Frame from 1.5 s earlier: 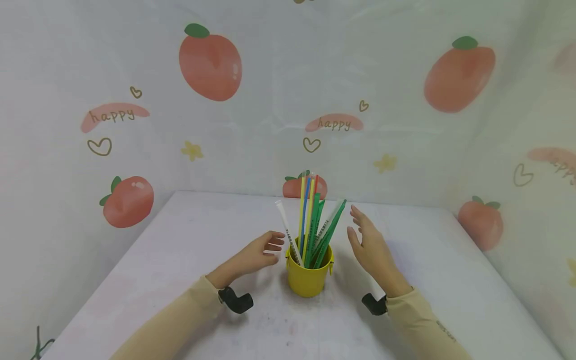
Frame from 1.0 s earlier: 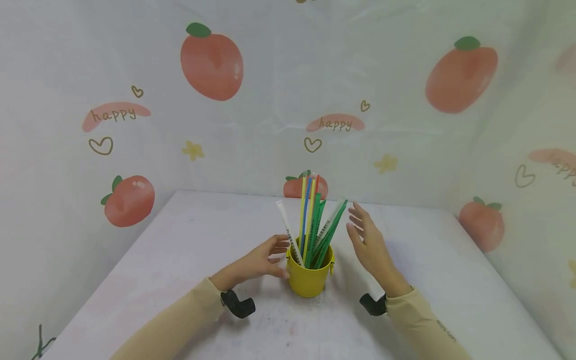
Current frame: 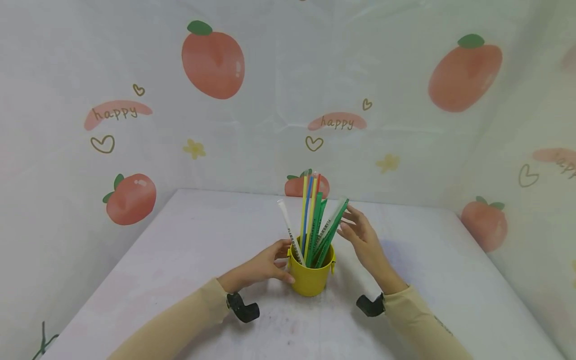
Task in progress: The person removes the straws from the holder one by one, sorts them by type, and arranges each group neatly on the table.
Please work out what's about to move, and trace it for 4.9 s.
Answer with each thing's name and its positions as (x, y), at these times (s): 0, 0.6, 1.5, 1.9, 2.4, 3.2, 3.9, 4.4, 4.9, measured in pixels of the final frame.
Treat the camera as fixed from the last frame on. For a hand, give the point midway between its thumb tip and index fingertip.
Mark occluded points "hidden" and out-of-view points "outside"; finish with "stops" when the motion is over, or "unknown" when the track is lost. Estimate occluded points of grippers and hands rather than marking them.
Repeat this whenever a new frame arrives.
green wrapped straw: (330, 237) (330, 237) (331, 237) (332, 237) (331, 237) (335, 235) (349, 221) (371, 204) (385, 203)
right hand: (341, 216) (337, 220) (335, 223) (334, 223) (335, 224) (342, 221) (363, 204) (392, 183) (405, 177)

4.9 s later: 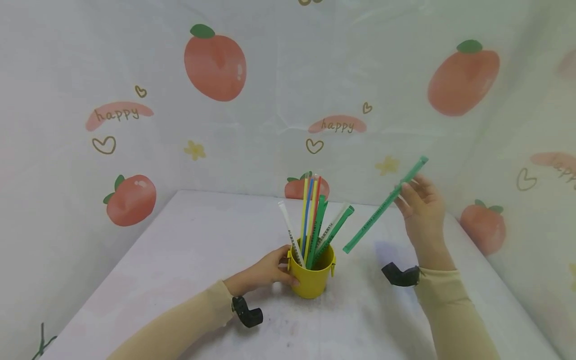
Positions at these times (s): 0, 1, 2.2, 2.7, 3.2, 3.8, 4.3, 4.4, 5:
green wrapped straw: (385, 205) (368, 236) (350, 270) (344, 276) (345, 279) stops
right hand: (404, 180) (376, 207) (349, 241) (343, 248) (342, 251) stops

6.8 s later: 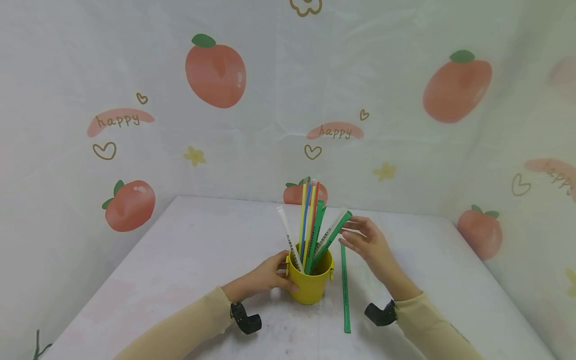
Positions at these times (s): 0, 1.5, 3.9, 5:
green wrapped straw: (328, 244) (328, 244) (371, 240) (356, 277)
right hand: (345, 229) (331, 239) (376, 213) (355, 251)

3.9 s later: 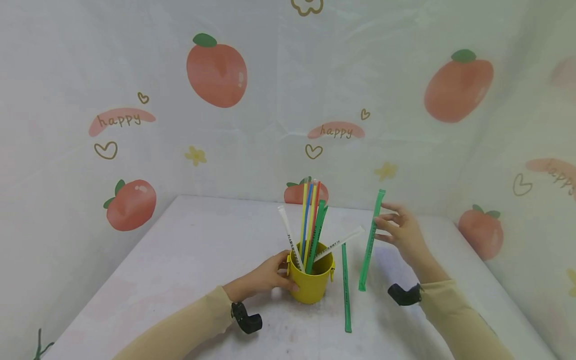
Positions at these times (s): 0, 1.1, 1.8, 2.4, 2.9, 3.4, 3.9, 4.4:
green wrapped straw: (372, 240) (357, 276) (355, 279) stops
right hand: (376, 213) (356, 251) (352, 257) stops

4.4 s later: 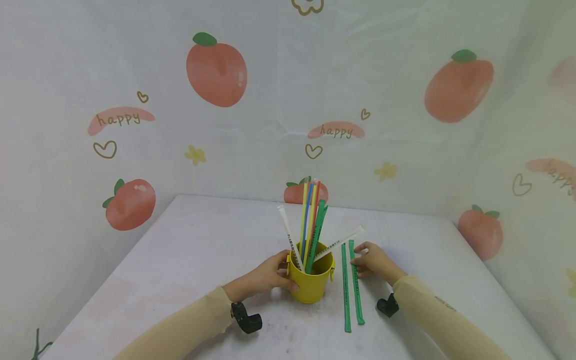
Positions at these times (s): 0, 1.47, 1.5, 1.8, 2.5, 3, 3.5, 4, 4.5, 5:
white paper-wrapped straw: (332, 246) (332, 246) (332, 246) (332, 246) (332, 246) (332, 247) (332, 247) (334, 245) (338, 238) (351, 222)
right hand: (353, 259) (361, 221) (362, 220) (366, 213) (347, 230) (335, 243) (331, 246) (334, 242) (342, 230) (356, 214)

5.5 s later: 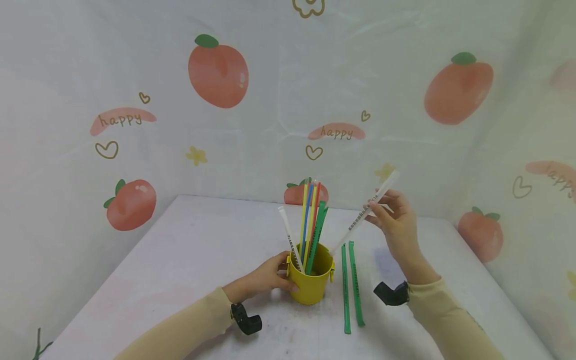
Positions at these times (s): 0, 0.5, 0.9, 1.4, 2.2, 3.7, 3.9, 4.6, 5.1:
white paper-wrapped straw: (364, 212) (371, 218) (369, 231) (369, 249) (371, 267) (365, 283) stops
right hand: (372, 199) (377, 200) (373, 209) (370, 224) (368, 243) (362, 263) stops

